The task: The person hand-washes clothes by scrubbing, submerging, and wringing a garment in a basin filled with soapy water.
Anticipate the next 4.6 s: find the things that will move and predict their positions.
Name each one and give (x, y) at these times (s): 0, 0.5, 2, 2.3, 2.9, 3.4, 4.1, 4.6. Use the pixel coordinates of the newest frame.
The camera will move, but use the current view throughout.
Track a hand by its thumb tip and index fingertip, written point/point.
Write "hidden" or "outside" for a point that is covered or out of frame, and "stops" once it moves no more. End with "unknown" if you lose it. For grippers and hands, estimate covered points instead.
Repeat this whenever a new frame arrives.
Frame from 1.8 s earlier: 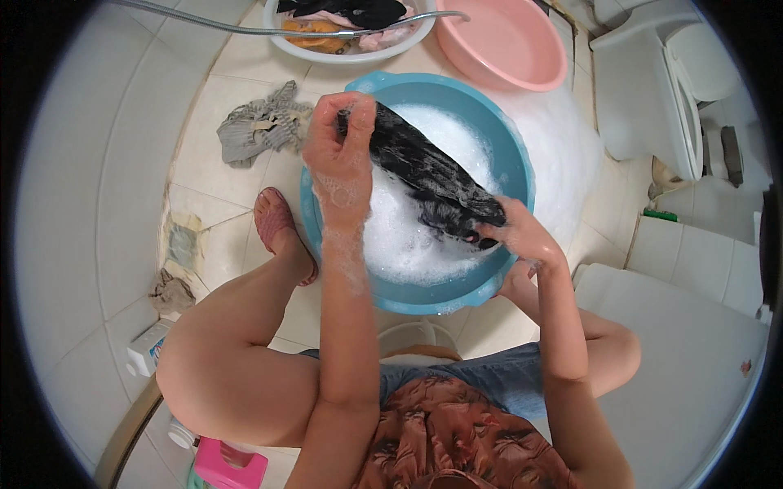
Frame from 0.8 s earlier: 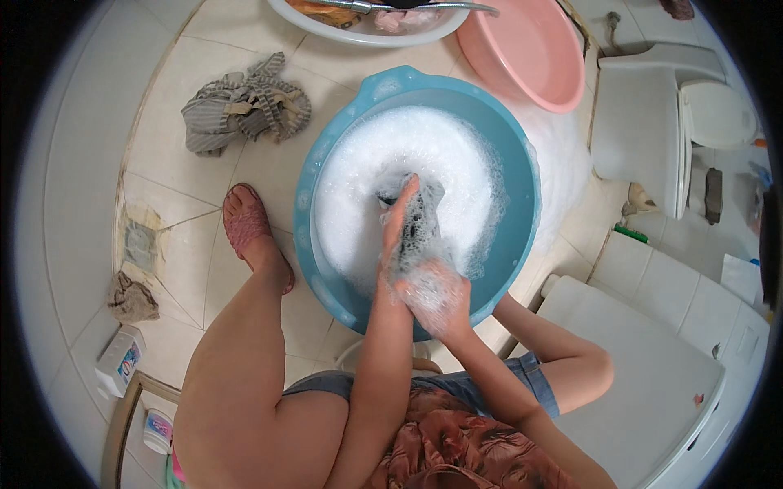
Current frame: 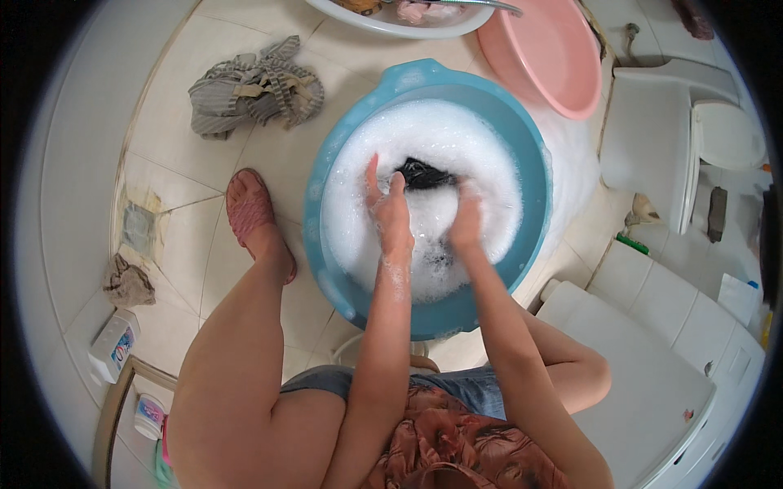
black garment: (423, 176) (437, 222) (437, 198) (417, 180) (418, 211) (419, 242) (433, 228) (445, 216)
left hand: (396, 171)/(380, 156) (418, 184)/(437, 192) (422, 181)/(430, 179) (385, 170)/(361, 176) (396, 185)/(368, 175) (399, 192)/(415, 193) (397, 172)/(382, 176) (441, 180)/(451, 193)
right hand: (442, 210)/(457, 195) (425, 267)/(435, 246) (456, 182)/(465, 186) (447, 194)/(450, 173) (437, 223)/(433, 212) (394, 291)/(406, 275) (432, 231)/(435, 204) (425, 247)/(440, 231)

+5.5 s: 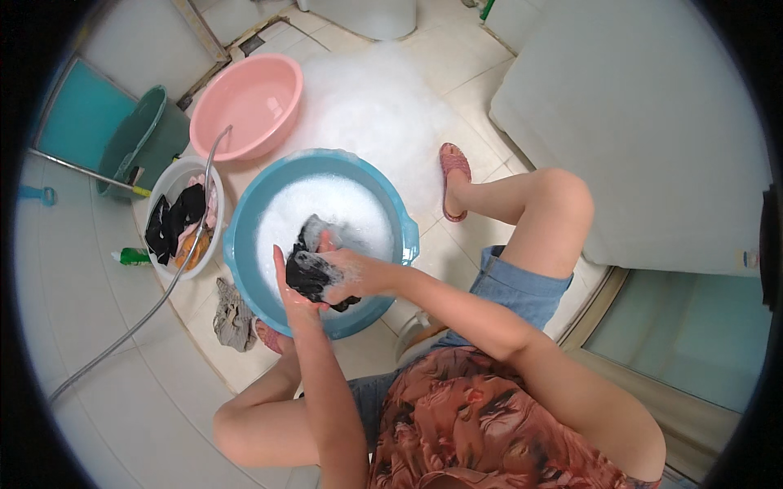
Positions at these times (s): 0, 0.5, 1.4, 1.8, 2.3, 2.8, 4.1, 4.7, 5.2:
black garment: (316, 269) (321, 236) (319, 256) (326, 263) (320, 267) (325, 230) (339, 223) (321, 267) (331, 226)
left hand: (278, 245)/(310, 228) (287, 244)/(294, 245) (319, 247)/(326, 237) (300, 266)/(316, 263) (305, 250)/(320, 236) (364, 230)/(358, 229) (310, 236)/(311, 250) (311, 262)/(315, 242) (309, 217)/(320, 216)
right hand: (333, 298)/(312, 275) (349, 223)/(354, 198) (312, 258)/(321, 248) (359, 263)/(358, 261) (319, 293)/(321, 279) (339, 223)/(346, 223) (343, 196)/(360, 174) (329, 307)/(319, 265) (335, 215)/(339, 200)

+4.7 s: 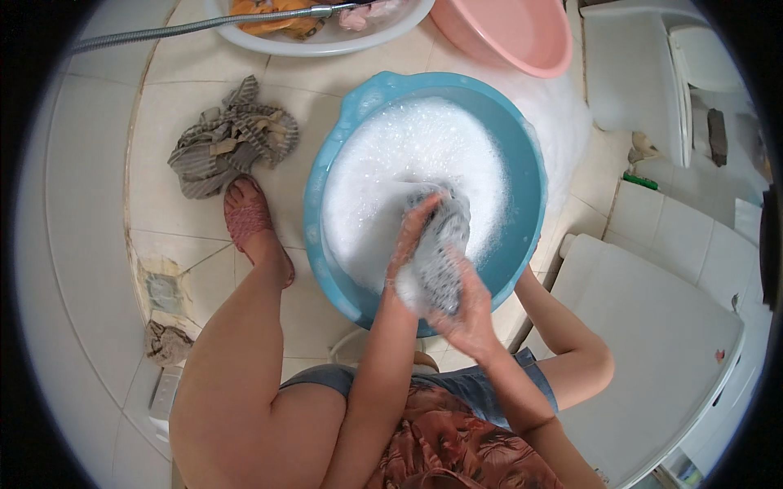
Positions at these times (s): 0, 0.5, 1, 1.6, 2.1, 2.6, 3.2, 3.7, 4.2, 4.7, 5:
black garment: (439, 244) (473, 211) (419, 240) (428, 218) (432, 223) (478, 214) (482, 226) (467, 257) (474, 247) (520, 246) (554, 247)
left hand: (426, 220)/(436, 196) (485, 191)/(472, 186) (401, 185)/(395, 189) (436, 203)/(439, 196) (415, 188)/(392, 195) (499, 241)/(486, 205) (534, 161)/(545, 176) (470, 224)/(480, 241) (480, 204)/(486, 200) (540, 249)/(524, 232) (551, 264)/(539, 248)
right hand: (421, 303)/(447, 247) (492, 213)/(494, 195) (412, 226)/(409, 220) (422, 227)/(430, 232) (435, 212)/(437, 199) (498, 244)/(504, 203) (448, 273)/(454, 239) (469, 288)/(474, 269) (484, 297)/(526, 251) (493, 318)/(494, 280) (497, 339)/(485, 313)

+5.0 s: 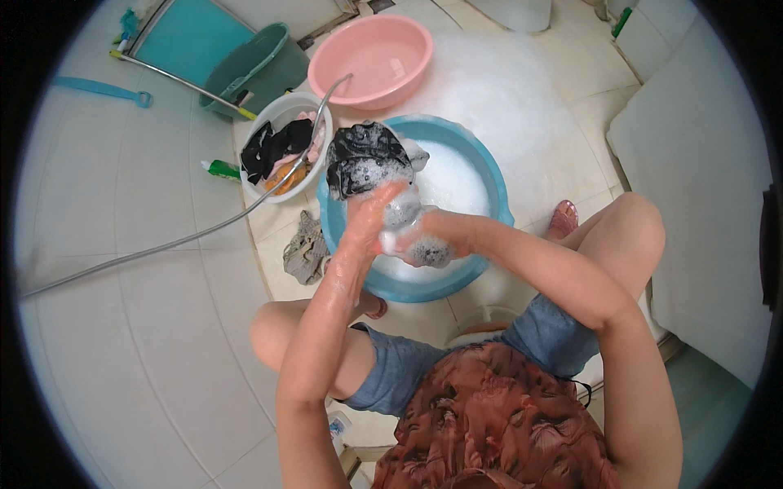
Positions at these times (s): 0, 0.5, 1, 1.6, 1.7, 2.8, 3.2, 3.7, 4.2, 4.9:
black garment: (377, 174) (363, 178) (364, 183) (418, 210) (425, 213) (435, 203) (448, 236) (448, 228) stops
left hand: (396, 180)/(403, 178) (382, 158)/(386, 161) (396, 178)/(391, 178) (389, 161)/(429, 164) (390, 166)/(434, 171) (422, 179)/(438, 184) (449, 212)/(452, 212) (448, 216)/(443, 211) (433, 178)/(432, 172) (412, 163)/(408, 169)
right hand: (396, 248)/(387, 238) (399, 225)/(404, 173) (410, 234)/(417, 210) (442, 164)/(416, 189) (442, 160)/(416, 186) (435, 156)/(424, 145) (428, 182)/(430, 177) (435, 171)/(437, 176) (427, 166)/(419, 165) (420, 168)/(418, 174)

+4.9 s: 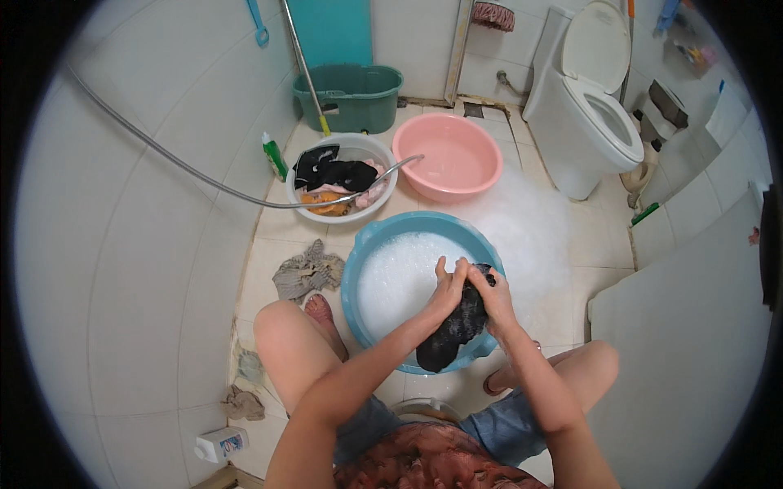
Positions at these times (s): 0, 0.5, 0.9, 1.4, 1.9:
black garment: (458, 320) (469, 291) (450, 264) (407, 250) (435, 246)
left hand: (467, 261)/(446, 262) (457, 277)/(463, 301) (450, 253)/(462, 255) (424, 241)/(430, 242) (451, 259)/(448, 248)
right hand: (473, 269)/(464, 271) (468, 287)/(471, 277) (462, 275)/(472, 270) (426, 283)/(436, 254) (432, 309)/(435, 281)

